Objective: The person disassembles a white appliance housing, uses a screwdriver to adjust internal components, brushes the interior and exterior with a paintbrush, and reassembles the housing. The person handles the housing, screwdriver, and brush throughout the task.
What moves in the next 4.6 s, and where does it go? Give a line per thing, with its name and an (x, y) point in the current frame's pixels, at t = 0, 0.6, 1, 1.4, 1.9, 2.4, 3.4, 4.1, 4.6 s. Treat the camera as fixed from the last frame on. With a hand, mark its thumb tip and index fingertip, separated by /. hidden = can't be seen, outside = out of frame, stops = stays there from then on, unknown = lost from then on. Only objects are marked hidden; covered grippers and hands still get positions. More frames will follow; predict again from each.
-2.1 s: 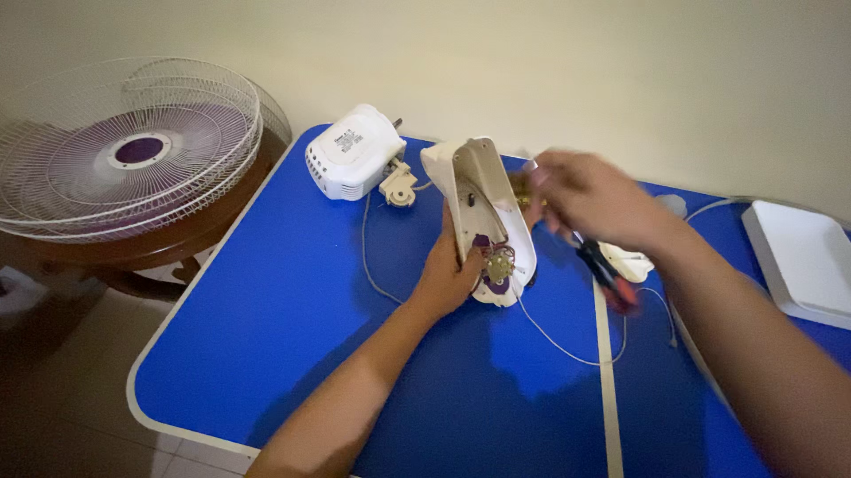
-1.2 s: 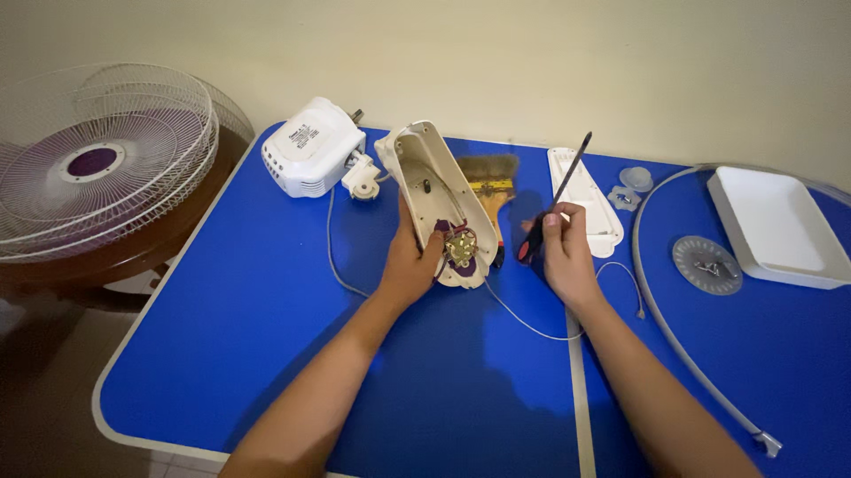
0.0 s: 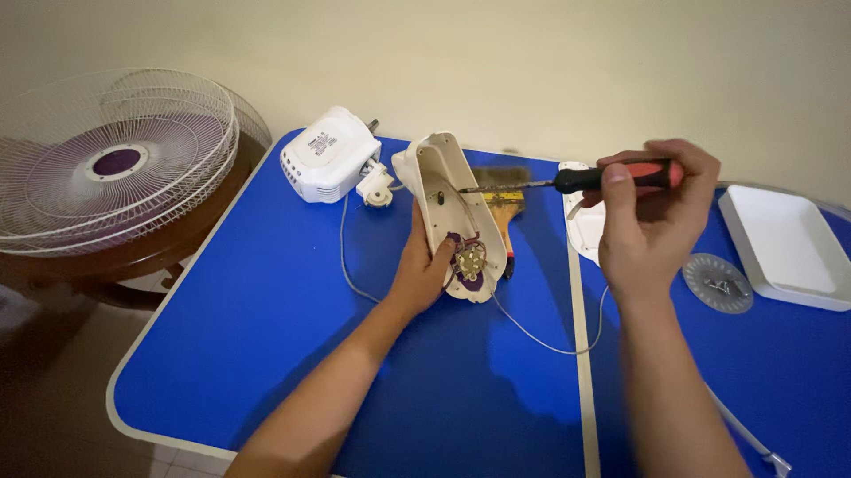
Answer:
red and black screwdriver: (569, 181) (549, 195) (535, 203) (519, 206) (521, 207) (520, 206) (513, 215) stops
right hand: (613, 167)/(657, 151) (577, 199)/(609, 183) (560, 211)/(589, 191) (543, 218)/(567, 196) (545, 217)/(568, 196) (540, 217)/(561, 196) (545, 219)/(554, 191) (542, 234)/(574, 231) (540, 222)/(555, 219)

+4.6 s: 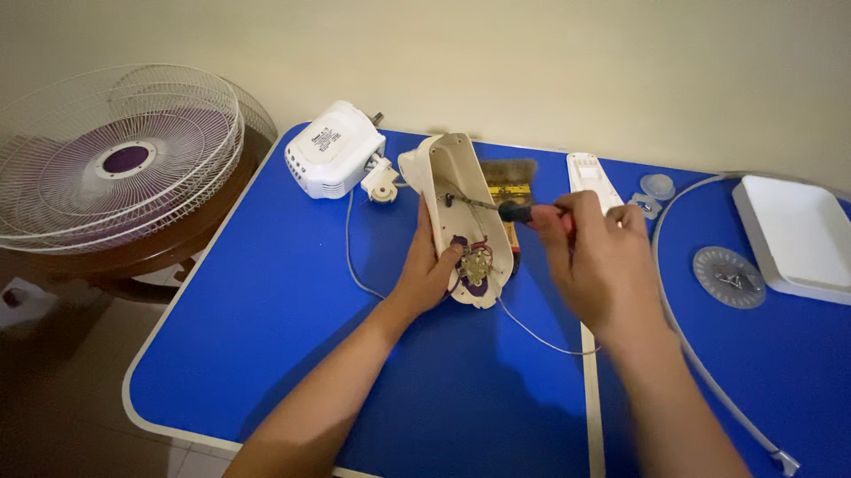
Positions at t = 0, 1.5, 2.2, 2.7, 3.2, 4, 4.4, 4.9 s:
red and black screwdriver: (512, 212) (514, 204) (511, 218) (513, 216) (573, 182) (567, 225) (557, 231) (555, 238)
right hand: (542, 216)/(557, 213) (552, 205)/(558, 197) (543, 220)/(565, 230) (538, 220)/(559, 199) (640, 180)/(620, 176) (567, 250)/(577, 232) (542, 254)/(554, 233) (458, 204)/(475, 192)

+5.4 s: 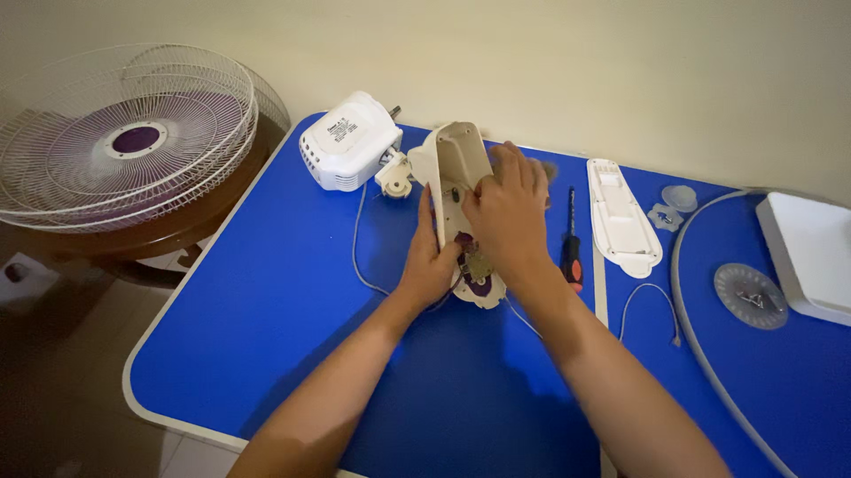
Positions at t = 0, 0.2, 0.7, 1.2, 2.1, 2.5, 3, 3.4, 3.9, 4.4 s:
left hand: (457, 241)/(427, 181) (450, 239)/(417, 183) (438, 241)/(417, 183) (436, 241)/(417, 182) (440, 245)/(423, 185) (440, 247)/(423, 184) (438, 248)/(416, 182) (429, 247)/(412, 184) stops
right hand: (468, 196)/(482, 191) (459, 202)/(470, 198) (450, 234)/(446, 208) (451, 235)/(447, 217) (444, 223)/(446, 209) (452, 210)/(454, 200) (442, 187)/(443, 180) (442, 195)/(444, 185) (446, 233)/(442, 211) (443, 231)/(450, 229)

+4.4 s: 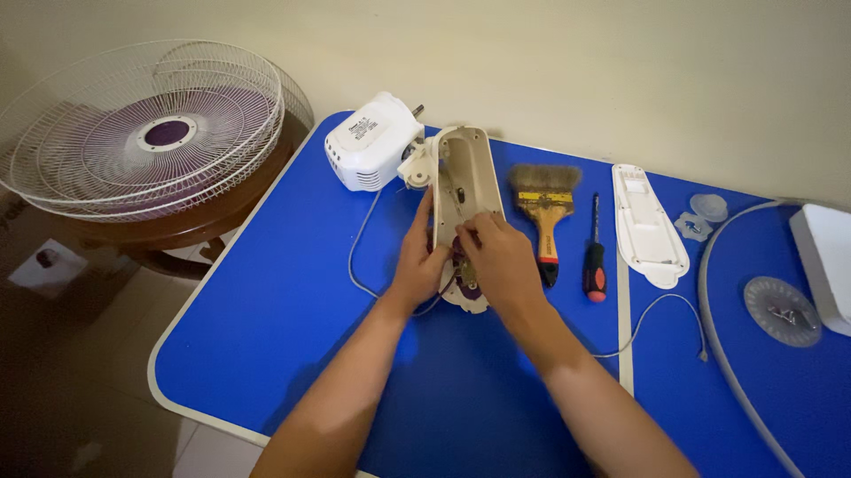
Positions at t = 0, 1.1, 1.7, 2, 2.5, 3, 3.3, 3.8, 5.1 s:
left hand: (441, 247)/(433, 187) (446, 247)/(434, 184) (463, 250)/(437, 183) (478, 253)/(439, 182) (479, 251)/(444, 181) (480, 248)/(441, 181) (476, 247)/(446, 180) (477, 248)/(454, 178) (467, 216)/(442, 190)
right hand: (462, 232)/(468, 230) (491, 240)/(489, 203) (503, 243)/(487, 219) (501, 245)/(496, 216) (508, 243)/(497, 224) (503, 251)/(493, 241) (498, 246)/(494, 190) (479, 197)/(482, 178) (479, 236)/(464, 215)

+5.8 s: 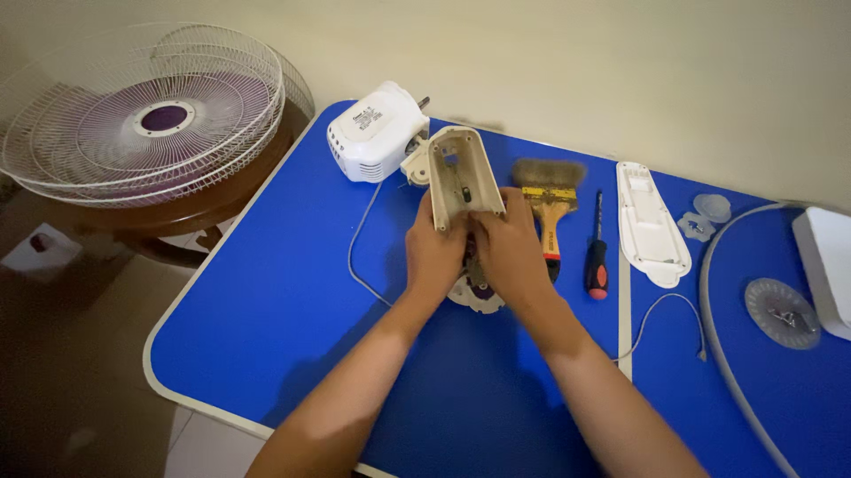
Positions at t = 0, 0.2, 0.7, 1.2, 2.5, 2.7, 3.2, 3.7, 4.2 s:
left hand: (461, 216)/(445, 189) (462, 211)/(445, 183) (461, 210)/(435, 178) (460, 211)/(436, 178) (461, 208)/(436, 174) stops
right hand: (477, 227)/(470, 213) (475, 234)/(468, 212) (472, 212)/(472, 200) (471, 209)/(470, 188) (467, 206)/(468, 182) (471, 204)/(469, 175) (470, 201)/(470, 170) (473, 206)/(474, 197) (476, 212)/(470, 196)

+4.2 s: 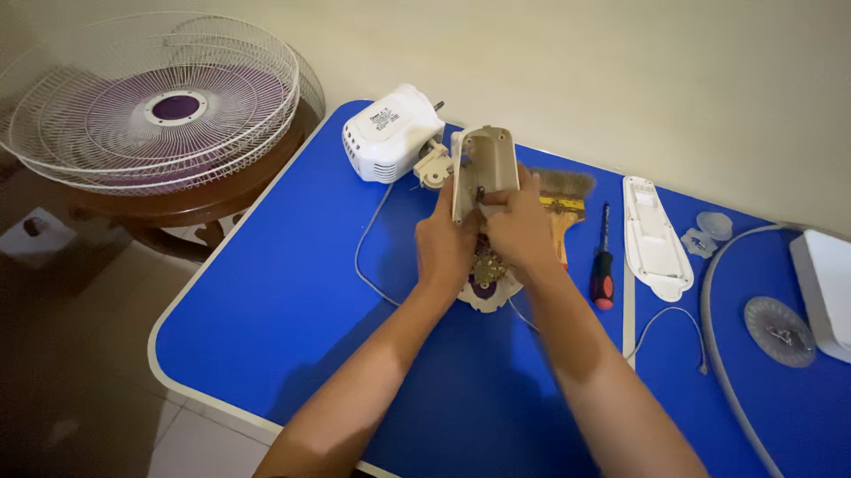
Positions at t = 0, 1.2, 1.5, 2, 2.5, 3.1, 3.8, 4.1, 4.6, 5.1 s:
white plastic fan housing: (484, 208) (480, 208) (481, 210) (483, 207) (489, 207) (488, 212) (485, 209) (489, 208) (499, 204) (502, 209)
left hand: (478, 209)/(455, 171) (470, 204)/(458, 170) (475, 206)/(459, 175) (474, 206)/(456, 171) (480, 211)/(464, 176) (486, 208)/(476, 180) (486, 208)/(472, 178) (485, 208)/(475, 179) (486, 207)/(481, 171) (488, 208)/(483, 177)
right hand: (491, 216)/(484, 200) (487, 205)/(478, 167) (487, 210)/(477, 190) (491, 230)/(482, 209) (493, 221)/(492, 209) (494, 229)/(488, 210) (494, 209)/(495, 193) (498, 206)/(500, 191) (500, 192)/(501, 154) (519, 195)/(520, 200)

